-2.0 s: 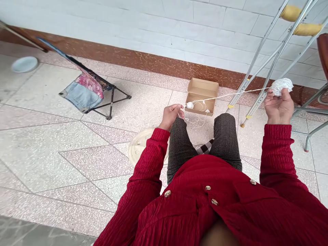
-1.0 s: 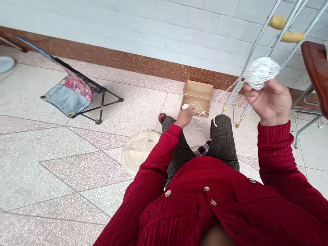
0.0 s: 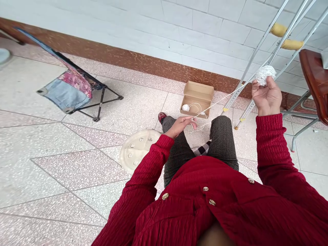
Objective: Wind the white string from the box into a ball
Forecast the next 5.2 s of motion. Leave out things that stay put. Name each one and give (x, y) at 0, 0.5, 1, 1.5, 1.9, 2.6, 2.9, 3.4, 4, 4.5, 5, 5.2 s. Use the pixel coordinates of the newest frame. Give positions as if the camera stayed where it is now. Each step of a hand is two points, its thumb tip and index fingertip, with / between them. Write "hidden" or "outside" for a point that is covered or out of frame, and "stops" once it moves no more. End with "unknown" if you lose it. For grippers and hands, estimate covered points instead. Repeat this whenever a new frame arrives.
large ball of white string: (265, 74) (274, 67) (215, 92) (218, 99) (207, 120) (214, 111) (209, 129) (211, 130) (214, 128) (215, 127) (216, 129) (220, 127)
left hand: (194, 120)/(197, 123) (190, 120)/(190, 125) (204, 107)/(203, 96) (209, 126)/(204, 134) (204, 110)/(201, 117) (212, 126)/(208, 133) (205, 122)/(203, 126) (206, 123)/(207, 124) (201, 118)/(201, 124) (201, 120)/(203, 120) (211, 123)/(211, 126) (207, 123)/(207, 129)
right hand: (266, 71)/(265, 75) (279, 67)/(278, 68) (216, 93)/(215, 87) (215, 102)/(218, 97) (208, 124)/(206, 115) (213, 115)/(214, 108) (212, 132)/(207, 126) (215, 133)/(208, 121) (219, 131)/(212, 120) (220, 129)/(212, 121) (221, 131)/(213, 123) (224, 128)/(216, 120)

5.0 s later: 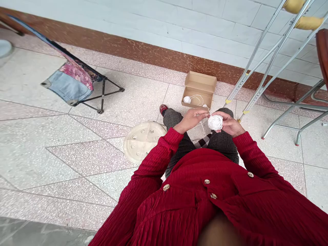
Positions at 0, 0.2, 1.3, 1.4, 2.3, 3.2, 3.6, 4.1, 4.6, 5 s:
large ball of white string: (215, 122) (220, 120) (217, 122) (218, 120) (207, 105) (214, 113) (222, 104) (220, 102) (225, 97) (232, 89)
left hand: (210, 115)/(211, 118) (206, 116)/(206, 122) (207, 121)/(210, 121) (208, 123)/(208, 128) (206, 123)/(202, 130) (203, 112)/(203, 116) (196, 113)/(200, 115) (200, 109)/(203, 102) (209, 115)/(209, 119) (203, 122)/(201, 129)
right hand: (220, 124)/(212, 116) (223, 121)/(215, 112) (223, 122)/(215, 115) (223, 121)/(216, 114) (205, 108)/(204, 101) (217, 116)/(212, 105) (225, 108)/(222, 98) (223, 105)/(220, 95) (227, 99)/(226, 92) (233, 93)/(231, 88)

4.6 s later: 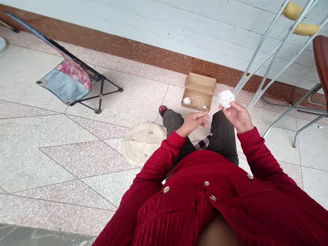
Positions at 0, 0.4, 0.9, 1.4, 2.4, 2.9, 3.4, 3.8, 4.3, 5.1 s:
large ball of white string: (227, 99) (233, 92) (254, 83) (219, 98) (215, 99) (208, 118) (219, 101) (208, 123) (222, 100) (213, 118)
left hand: (210, 117)/(210, 121) (203, 124)/(201, 131) (189, 118)/(189, 122) (220, 104)/(219, 103) (208, 125)/(203, 134) (201, 108)/(197, 115) (209, 125)/(204, 133) (205, 113)/(203, 119) (210, 120)/(206, 127) (207, 112)/(204, 118)
right hand: (229, 101)/(227, 95) (235, 95)/(232, 90) (257, 86)/(257, 76) (221, 101)/(219, 91) (212, 104)/(215, 96) (213, 123)/(207, 112) (218, 101)/(220, 96) (212, 126)/(206, 118) (224, 102)/(222, 97) (219, 121)/(210, 109)

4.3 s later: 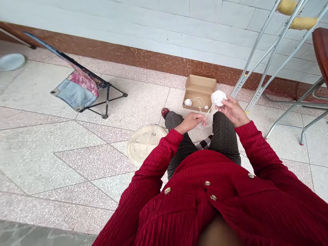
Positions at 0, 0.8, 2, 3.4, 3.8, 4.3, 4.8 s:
large ball of white string: (219, 98) (211, 117) (237, 85) (268, 80) (297, 69) (254, 65) (286, 48)
left hand: (209, 119)/(205, 126) (205, 111)/(203, 118) (202, 117)/(202, 119) (182, 109)/(180, 111) (177, 112)/(174, 114) (197, 104)/(199, 97) (213, 109)/(216, 105)
right hand: (221, 100)/(219, 96) (217, 120)/(208, 108) (239, 89)/(234, 80) (273, 82)/(275, 76) (301, 81)/(304, 85) (263, 69)/(262, 53) (291, 60)/(285, 39)

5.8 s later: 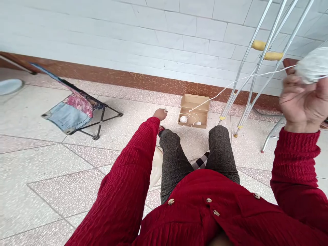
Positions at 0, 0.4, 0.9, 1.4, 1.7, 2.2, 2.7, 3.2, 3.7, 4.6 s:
large ball of white string: (314, 66) (223, 76) (248, 76) (269, 66) (291, 60) (320, 6) outside (251, 25) (231, 50) (253, 49)
right hand: (294, 76)/(282, 68) (230, 81)/(225, 65) (251, 76)/(250, 70) (275, 68)/(270, 59) (296, 62)/(296, 53) (322, 13)/(326, 8) (286, 10)/outside (253, 32)/(256, 25) (236, 53)/(237, 52) (254, 54)/(256, 36)

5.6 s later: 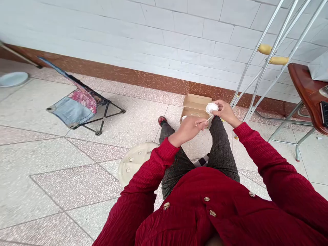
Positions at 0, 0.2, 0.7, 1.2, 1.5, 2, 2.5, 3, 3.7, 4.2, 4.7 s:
large ball of white string: (212, 109) (205, 124) (220, 107) (210, 130) (219, 121) (216, 117) (214, 128) (219, 114) (207, 133) (215, 132) (226, 114)
left hand: (208, 122)/(204, 131) (202, 111)/(198, 118) (210, 132)/(207, 139) (206, 123)/(203, 129) (209, 127)/(208, 133) (207, 135)/(203, 143) (206, 126)/(204, 132) (205, 129)/(204, 136) (203, 129)/(200, 136) (206, 130)/(204, 136) (204, 130)/(201, 138)
right hand: (210, 113)/(211, 105) (208, 127)/(204, 120) (216, 112)/(222, 106) (214, 134)/(210, 126) (222, 125)/(216, 116) (214, 122)/(217, 114) (215, 133)/(213, 124) (219, 117)/(219, 112) (208, 138)/(207, 131) (219, 137)/(210, 128) (228, 117)/(225, 112)

